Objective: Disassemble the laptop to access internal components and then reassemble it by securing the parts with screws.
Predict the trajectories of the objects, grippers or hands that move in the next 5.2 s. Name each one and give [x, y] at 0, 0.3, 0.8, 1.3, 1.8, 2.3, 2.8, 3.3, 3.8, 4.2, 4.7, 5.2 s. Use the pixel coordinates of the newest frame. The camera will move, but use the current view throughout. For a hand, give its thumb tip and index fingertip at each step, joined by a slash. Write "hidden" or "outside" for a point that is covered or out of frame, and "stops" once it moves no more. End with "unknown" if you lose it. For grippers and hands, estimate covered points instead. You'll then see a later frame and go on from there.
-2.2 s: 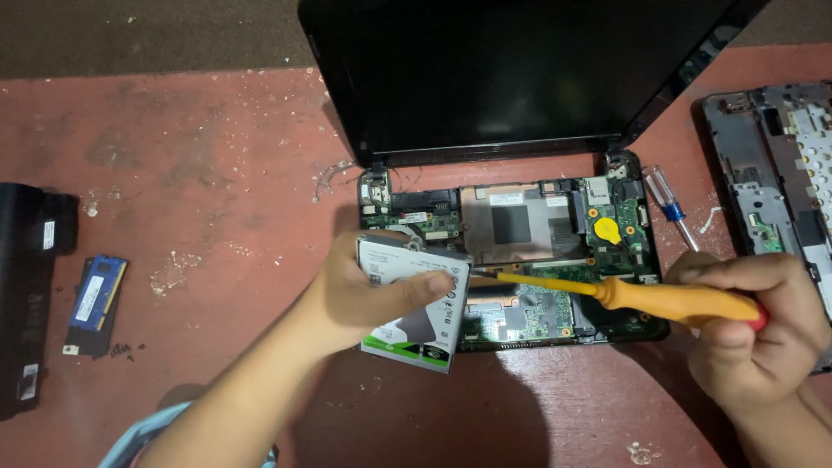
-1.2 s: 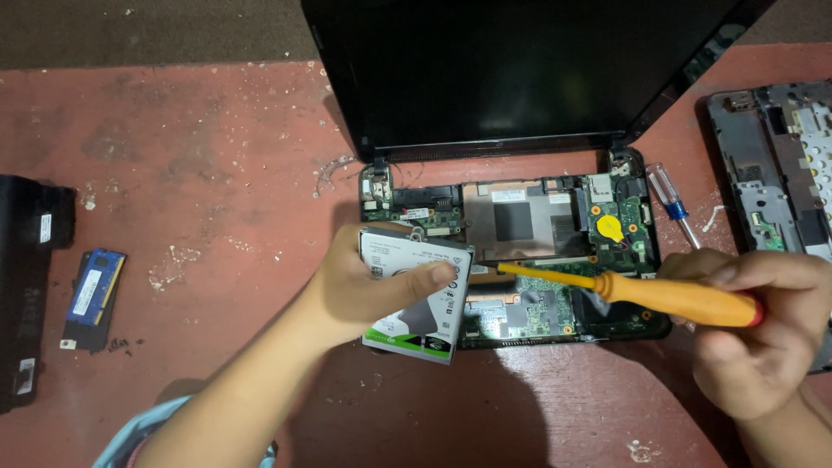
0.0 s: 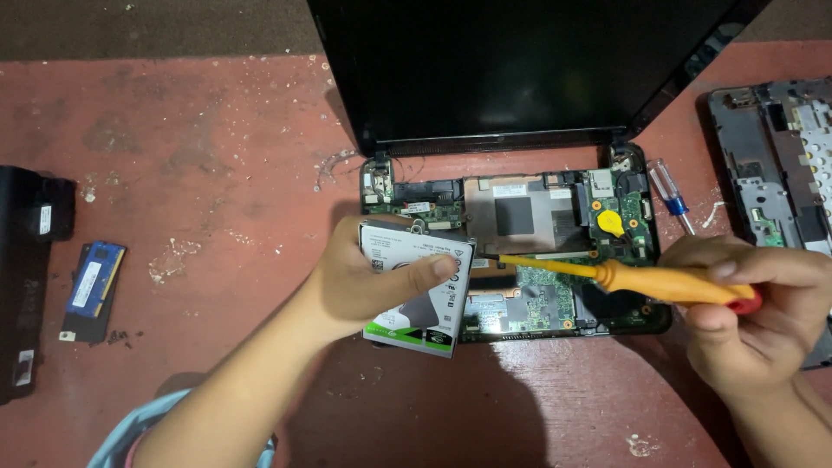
silver hard drive with white and green label: [416, 289] [418, 291] [416, 288] [416, 288] [414, 287] [417, 292] [413, 287] [413, 285] [413, 286] [409, 291] [408, 313] [407, 294]
yellow screwdriver with red cap: [619, 276] [618, 281] [616, 277] [619, 273] [616, 277] [615, 277] [613, 278] [614, 279] [611, 268] [603, 281] [590, 300] [592, 267]
left hand: [451, 261]/[406, 285] [454, 266]/[397, 289] [451, 262]/[416, 282] [452, 262]/[412, 282] [448, 263]/[406, 286] [453, 267]/[392, 289] [448, 264]/[398, 286] [448, 260]/[407, 280] [448, 262]/[404, 288] [445, 271]/[396, 295] [444, 294]/[415, 310] [439, 273]/[420, 291]
right hand: [702, 313]/[732, 277] [709, 319]/[723, 278] [711, 306]/[705, 272] [693, 297]/[744, 267] [694, 317]/[738, 285] [729, 298]/[687, 276] [705, 308]/[709, 276] [712, 319]/[728, 281] [721, 293]/[682, 253] [685, 310]/[685, 281] [663, 329]/[665, 295] [677, 285]/[654, 243]

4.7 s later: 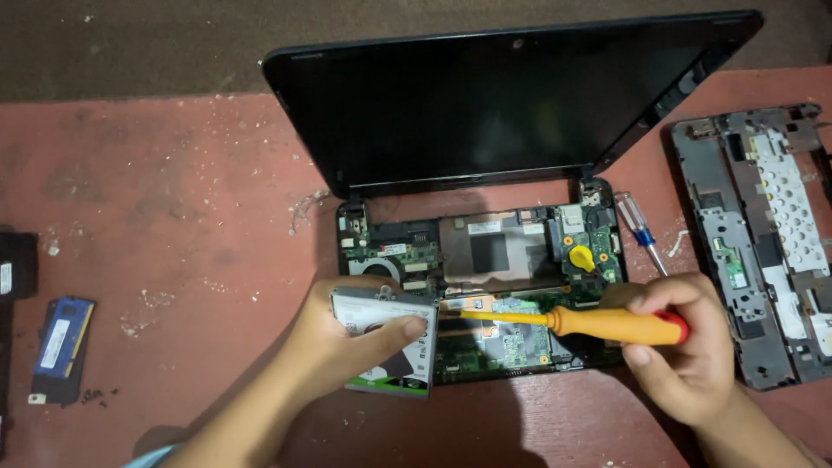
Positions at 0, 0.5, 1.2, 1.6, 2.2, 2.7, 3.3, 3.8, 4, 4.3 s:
silver hard drive with white and green label: [385, 342] [383, 324] [398, 303] [391, 321] [393, 344] [417, 337] [424, 304] [443, 334] [446, 342] [438, 367]
yellow screwdriver with red cap: [567, 321] [565, 279] [578, 260] [568, 282] [728, 189] [659, 212] [663, 187] [661, 188] [673, 216] [673, 216]
left hand: [421, 321]/[393, 338] [415, 302]/[396, 321] [428, 280]/[395, 218] [425, 297]/[428, 291] [416, 320]/[421, 300] [428, 316]/[446, 284] [419, 246]/[429, 234] [442, 283]/[442, 265] [444, 288]/[440, 260] [434, 304]/[428, 286]
right hand: [639, 346]/[640, 311] [651, 305]/[628, 259] [657, 304]/[647, 265] [654, 292]/[621, 284] [803, 201]/[810, 193] [652, 261]/[680, 231] [636, 212]/[667, 195] [633, 209]/[652, 218] [628, 224]/[648, 240] [631, 243]/[647, 264]

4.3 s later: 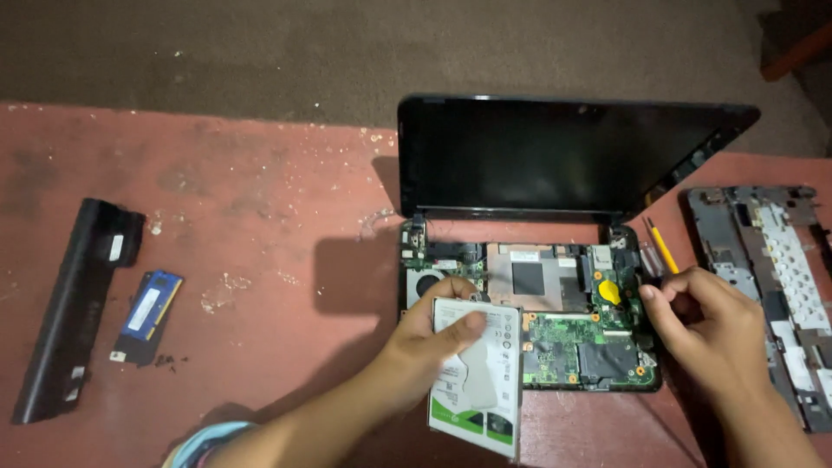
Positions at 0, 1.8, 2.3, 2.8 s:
silver hard drive with white and green label: [476, 377] [424, 286] [432, 294] [424, 285]
left hand: [479, 318]/[471, 306] [415, 251]/[402, 224] [420, 260]/[410, 240] [413, 257]/[409, 240]
right hand: [650, 290]/[664, 311] [802, 260]/[796, 269] unknown

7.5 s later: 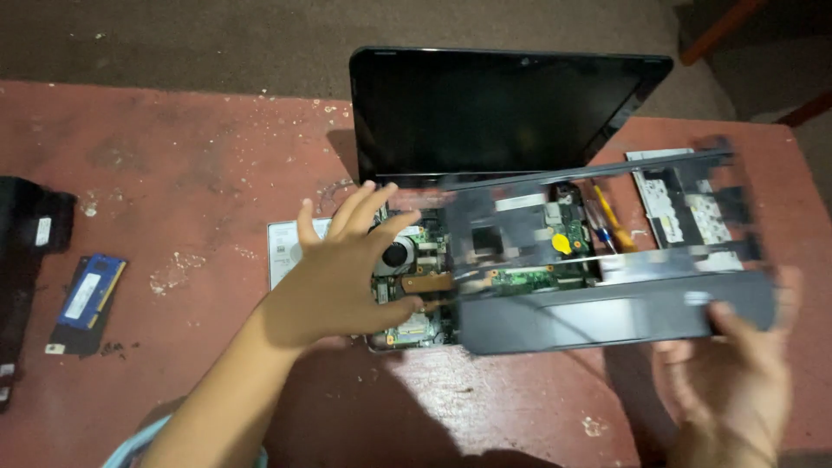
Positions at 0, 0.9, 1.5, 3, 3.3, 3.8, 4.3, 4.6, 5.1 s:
black laptop palm rest cover: [605, 254] [479, 291] [495, 320] [487, 338] stops
left hand: [417, 304]/[413, 219] [362, 248]/[357, 237] [375, 281]/[373, 275] [346, 296]/[318, 327] [352, 295]/[339, 279] [346, 299]/[338, 275] [346, 296]/[346, 275] stops
right hand: [720, 307]/[747, 262] [611, 270]/[615, 282] [622, 280]/[639, 315] [610, 301]/[635, 324] [610, 300]/[616, 301] [614, 297]/[619, 306] [615, 303]/[617, 302] [611, 301]/[619, 311] [613, 301]/[622, 309]

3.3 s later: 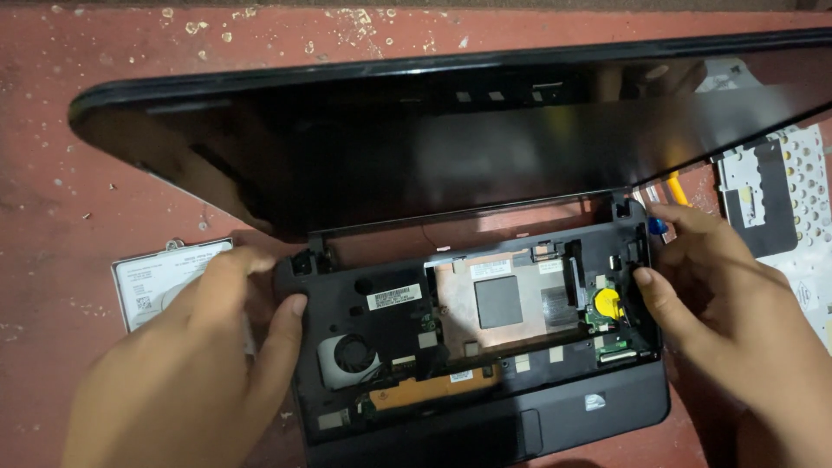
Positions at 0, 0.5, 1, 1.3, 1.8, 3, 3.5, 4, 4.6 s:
left hand: [287, 308]/[269, 280] [279, 313]/[267, 275] [278, 310]/[279, 272] [280, 309]/[283, 270] [280, 316]/[280, 273] [297, 316]/[286, 272] [308, 312]/[282, 276] [316, 311]/[284, 266] [308, 310]/[291, 268]
right hand: [649, 282]/[655, 280] [658, 282]/[662, 294] [656, 288]/[658, 284] [652, 286]/[662, 300] [654, 285]/[666, 296] [657, 277]/[658, 232] [658, 278]/[659, 241] [656, 275]/[662, 203] [661, 274]/[662, 204]

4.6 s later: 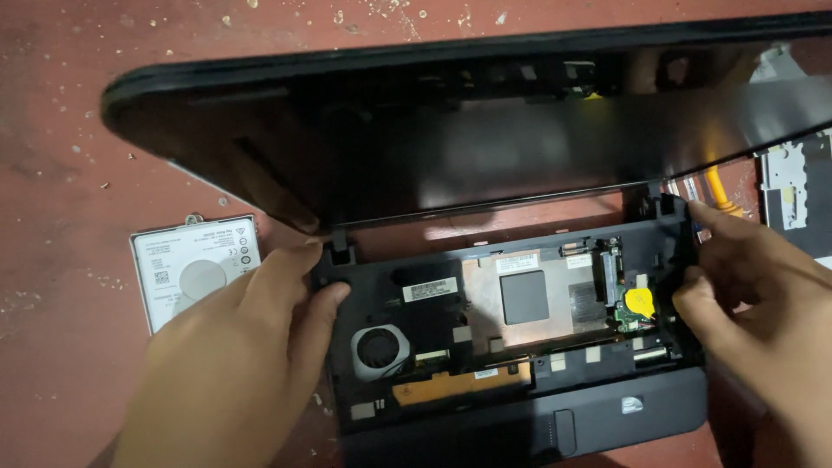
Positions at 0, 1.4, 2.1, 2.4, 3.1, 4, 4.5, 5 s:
black laptop palm rest cover: [511, 342] [509, 345] [500, 322] [493, 265] [493, 254] [593, 210] [588, 194] [637, 177]
open black laptop: [499, 222] [499, 222] [499, 222] [499, 222] [499, 222] [568, 79] [554, 74] [572, 56]
left hand: [327, 298]/[311, 254] [469, 421]/[421, 272] [482, 413]/[443, 231] [498, 343]/[461, 179] [515, 358]/[517, 192] [482, 346]/[458, 325] [444, 314]/[443, 300] [421, 191]/[418, 143]
right hand: [693, 277]/[699, 205] [652, 290]/[664, 204] [590, 290]/[633, 192] [550, 268]/[576, 162] [519, 283]/[531, 178] [647, 305]/[664, 273] [675, 274]/[718, 250] [818, 206]/outside

